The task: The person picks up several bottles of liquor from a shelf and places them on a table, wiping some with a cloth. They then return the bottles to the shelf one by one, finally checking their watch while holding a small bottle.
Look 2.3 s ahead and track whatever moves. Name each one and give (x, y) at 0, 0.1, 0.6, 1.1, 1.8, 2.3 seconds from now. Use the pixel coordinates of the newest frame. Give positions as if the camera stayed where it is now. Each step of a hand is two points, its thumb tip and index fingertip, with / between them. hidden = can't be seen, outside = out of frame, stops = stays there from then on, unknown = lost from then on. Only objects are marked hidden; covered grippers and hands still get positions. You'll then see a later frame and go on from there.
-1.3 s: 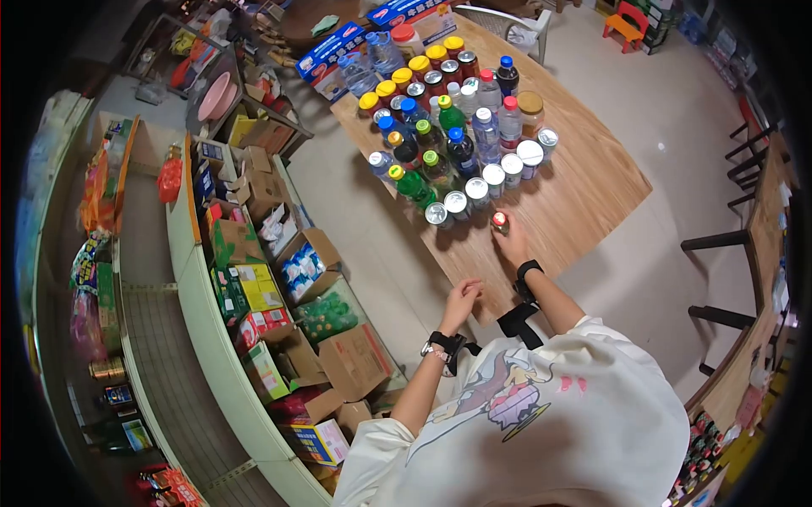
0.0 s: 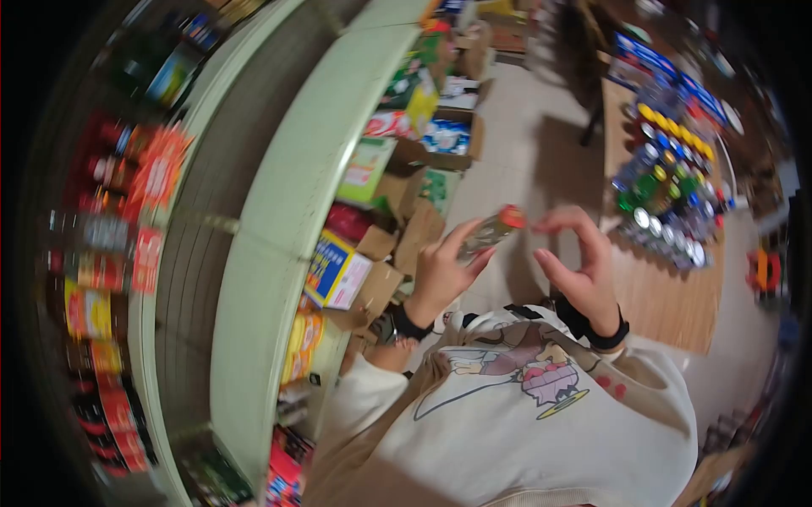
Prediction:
small glass liquor bottle with red cap: (488, 233) (469, 218) (333, 196) (257, 133) (323, 225) (320, 228)
left hand: (483, 251)/(478, 222) (443, 236)/(450, 202) (336, 215)/(333, 197) (277, 157)/(258, 138) (334, 230)/(313, 230) (334, 231)/(313, 235)
right hand: (531, 264)/(533, 232) (464, 294)/(452, 267) (295, 304)/(264, 292) (273, 145)/(265, 92) (333, 232)/(316, 212) (334, 236)/(321, 218)

